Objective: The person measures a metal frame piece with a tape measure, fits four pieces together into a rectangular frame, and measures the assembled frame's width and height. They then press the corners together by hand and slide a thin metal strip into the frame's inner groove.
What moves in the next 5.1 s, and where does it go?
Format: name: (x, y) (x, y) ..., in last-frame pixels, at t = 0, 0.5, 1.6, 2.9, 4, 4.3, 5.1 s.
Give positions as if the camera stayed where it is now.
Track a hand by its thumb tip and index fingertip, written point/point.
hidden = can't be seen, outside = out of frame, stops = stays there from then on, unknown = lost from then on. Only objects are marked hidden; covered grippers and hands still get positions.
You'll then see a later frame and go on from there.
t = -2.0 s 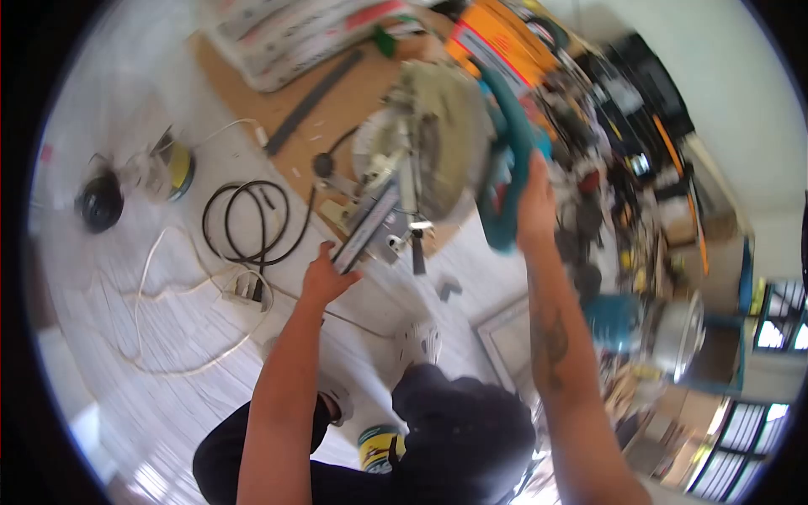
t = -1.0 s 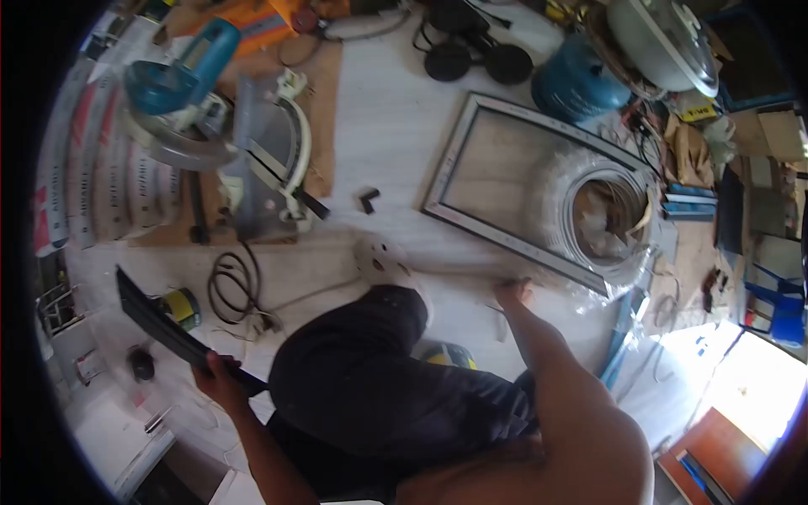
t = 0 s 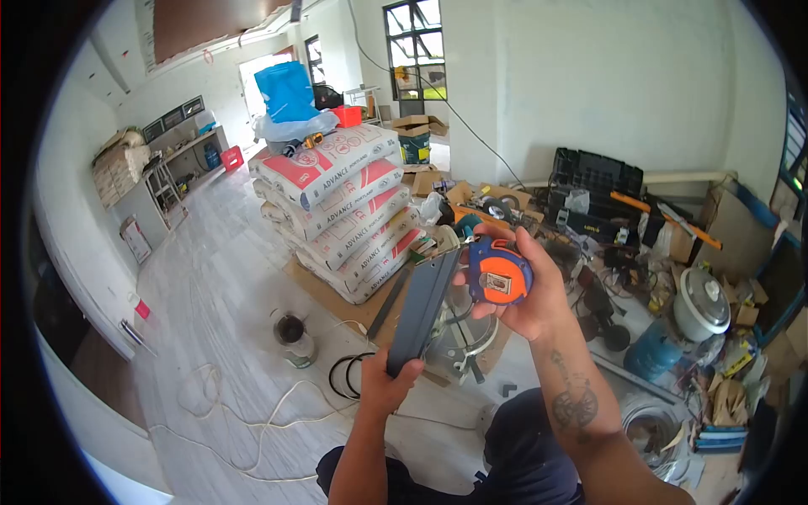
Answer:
short dark aluminum frame piece: (420, 311) (280, 330) (268, 373) (246, 385) (275, 383) stops
orange and blue tape measure: (499, 274) (386, 345) (401, 359) (395, 387) (413, 376) stops
left hand: (421, 361)/(412, 356) (294, 347)/(316, 349) (237, 376)/(270, 364) (241, 394)/(266, 383) (253, 382)/(281, 378) stops
right hand: (527, 227)/(476, 229) (382, 336)/(369, 330) (398, 375)/(385, 364) (394, 382)/(385, 387) (404, 374)/(394, 382) stops

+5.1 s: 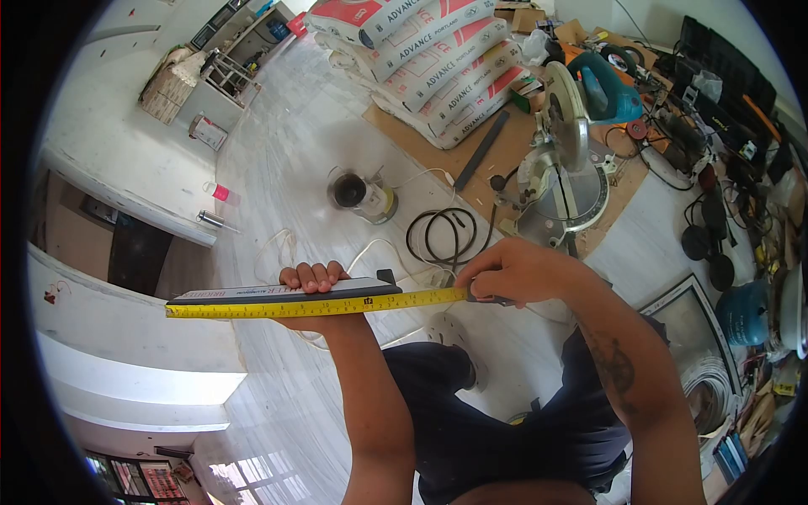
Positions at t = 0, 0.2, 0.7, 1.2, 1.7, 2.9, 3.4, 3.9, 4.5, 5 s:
short dark aluminum frame piece: (287, 292) (286, 292) (286, 292) (276, 288) (311, 273) (395, 296) (484, 247) (537, 283) (507, 334) (487, 336)
orange and blue tape measure: (492, 294) (492, 295) (493, 294) (487, 289) hidden (615, 413) hidden hidden hidden hidden
small black L-shaped corner connector: (603, 283) (603, 283) (603, 283) (603, 283) (603, 283) (603, 283) (620, 263) (656, 216) (658, 287) (618, 307)
left hand: (260, 296)/(294, 286) (260, 296)/(295, 286) (260, 297)/(294, 286) (266, 290)/(301, 283) (279, 280)/(316, 254) (426, 307)/(407, 279) (503, 273)/(496, 264) (577, 297)/(541, 264) (560, 351)/(520, 307) (544, 349)/(502, 310)
right hand: (479, 286)/(465, 291) (480, 287)/(466, 291) (479, 285)/(465, 290) (476, 285)/(459, 277) (624, 357)/(625, 351) (655, 409)/(664, 400) (596, 292)/(592, 284) (652, 229)/(661, 198) (668, 310)/(662, 242) (622, 285)/(622, 278)

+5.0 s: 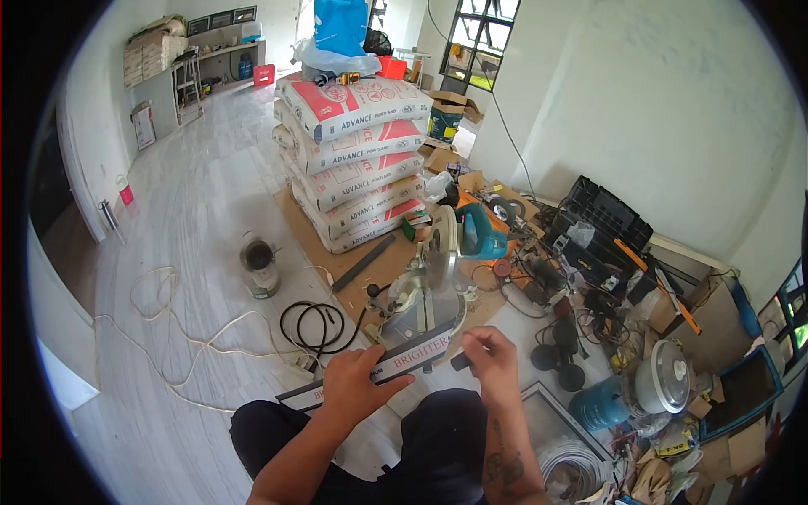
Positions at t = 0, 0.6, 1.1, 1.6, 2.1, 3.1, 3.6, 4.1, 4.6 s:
short dark aluminum frame piece: (371, 371) (371, 365) (370, 376) (374, 383) (396, 399) (410, 436) (404, 441) (425, 394) (372, 388)
small black L-shaped corner connector: (463, 359) (480, 353) (466, 337) (469, 351) (489, 393) (478, 437) (460, 414) (436, 381) (350, 355)
left hand: (412, 383)/(383, 355) (407, 377)/(377, 350) (408, 387)/(383, 359) (407, 392)/(388, 368) (414, 417)/(409, 389) (470, 437)/(454, 437) (463, 435)/(446, 436) (443, 380)/(422, 356) (342, 371)/(325, 345)
right hand: (465, 340)/(465, 338) (474, 344)/(476, 335) (468, 331)/(470, 316) (469, 348)/(471, 323) (491, 397)/(485, 411) (472, 447)/(486, 449) (455, 458)/(471, 456) (522, 447)/(529, 443) (518, 495)/(527, 485)

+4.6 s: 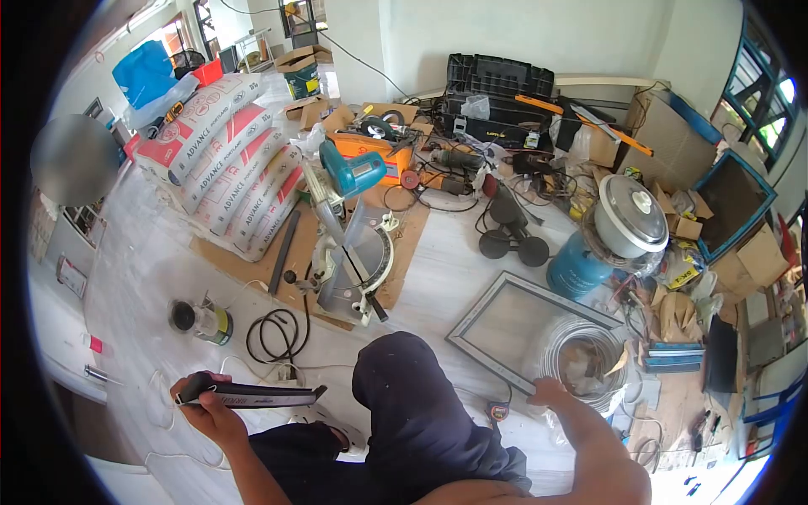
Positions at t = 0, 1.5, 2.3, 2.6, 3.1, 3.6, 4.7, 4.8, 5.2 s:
short dark aluminum frame piece: (250, 396) (129, 445) (140, 459) (141, 470) (138, 463) (118, 463) hidden hidden hidden
small black L-shaped corner connector: (208, 380) (72, 376) (71, 353) (66, 364) (64, 359) hidden (91, 363) (83, 362) (62, 341)
three-sided aluminum frame with white labels: (537, 336) (178, 331) (212, 344) (215, 342) (215, 350) (191, 373) (181, 453) (169, 455) (156, 460)
right hand: (530, 402)/(536, 387) (85, 216)/(100, 208) (129, 216)/(146, 207) (135, 220)/(149, 212) (132, 238)/(147, 226) (108, 269)/(127, 250) (163, 378)/(161, 352) (152, 379)/(149, 349) (134, 379)/(130, 344)

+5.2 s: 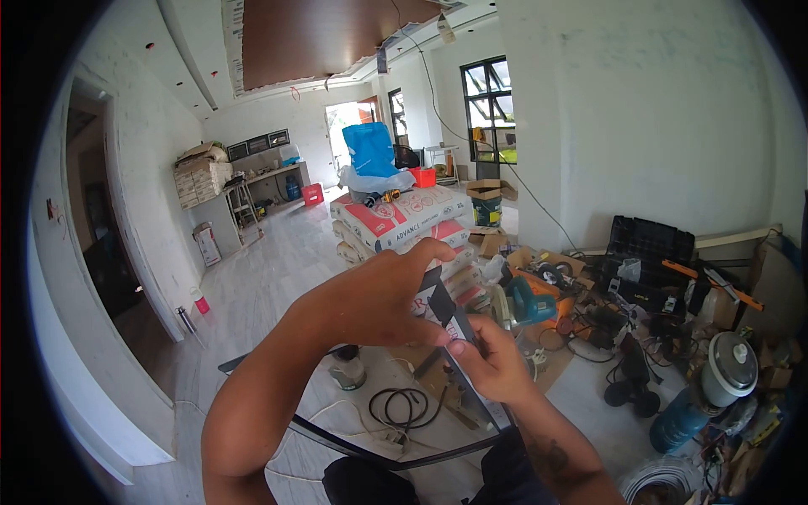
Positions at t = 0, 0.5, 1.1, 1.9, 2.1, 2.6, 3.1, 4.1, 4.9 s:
short dark aluminum frame piece: (328, 328) (315, 348) (264, 368) (223, 433) (259, 428) (289, 424) (285, 424) (284, 424) (254, 392)
small black L-shaped corner connector: (438, 300) (458, 315) hidden hidden hidden hidden hidden hidden hidden
three-sided aluminum frame with white labels: (404, 398) (399, 404) (427, 326) (426, 384) (386, 412) (412, 387) (389, 395) (393, 372) (362, 373)
left hand: (437, 334)/(444, 254) (476, 354)/(451, 267) (268, 296)/(213, 221) (202, 322)/(210, 263) (262, 340)/(253, 304) (289, 332)/(274, 309) (288, 341)/(275, 301) (292, 349)/(270, 294) (257, 317)/(198, 240)
right hand: (449, 346)/(446, 331) (460, 355)/(457, 326) (583, 270)/(568, 274) (659, 215)/(651, 204) outside (251, 404)/(250, 388) (252, 313)/(271, 315) (270, 293)/(245, 236) (218, 316)/(201, 231)

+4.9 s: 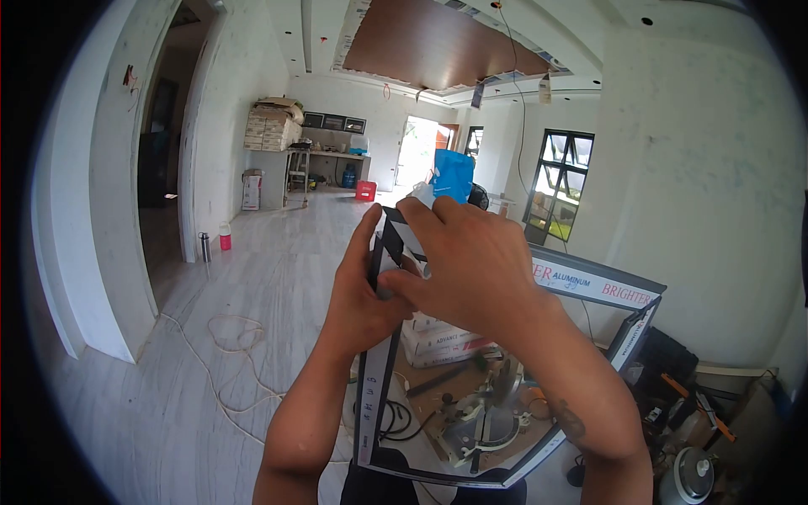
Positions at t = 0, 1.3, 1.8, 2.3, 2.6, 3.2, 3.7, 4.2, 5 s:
short dark aluminum frame piece: (376, 353) (429, 341) (447, 342) (423, 312) (425, 312) (417, 310) (396, 302) (416, 314) (399, 316)
three-sided aluminum frame with white labels: (505, 360) (534, 347) (575, 340) (604, 318) (591, 316) (592, 308) (583, 313) (562, 298) (506, 327)
left hand: (411, 293)/(380, 207) (421, 224)/(444, 232) (422, 213)/(445, 206) (391, 212)/(417, 211) (393, 209)/(419, 218) (375, 214)/(396, 219) (376, 231)/(388, 208) (388, 226)/(399, 223) (428, 237)/(445, 204)
right hand: (393, 280)/(411, 207) (445, 276)/(461, 228) (699, 298)/(674, 258) (683, 338)/(685, 263) (669, 315)/(675, 261) (666, 314)/(678, 271) (639, 319)/(668, 276) (631, 307)/(651, 280) (634, 283)/(639, 257)

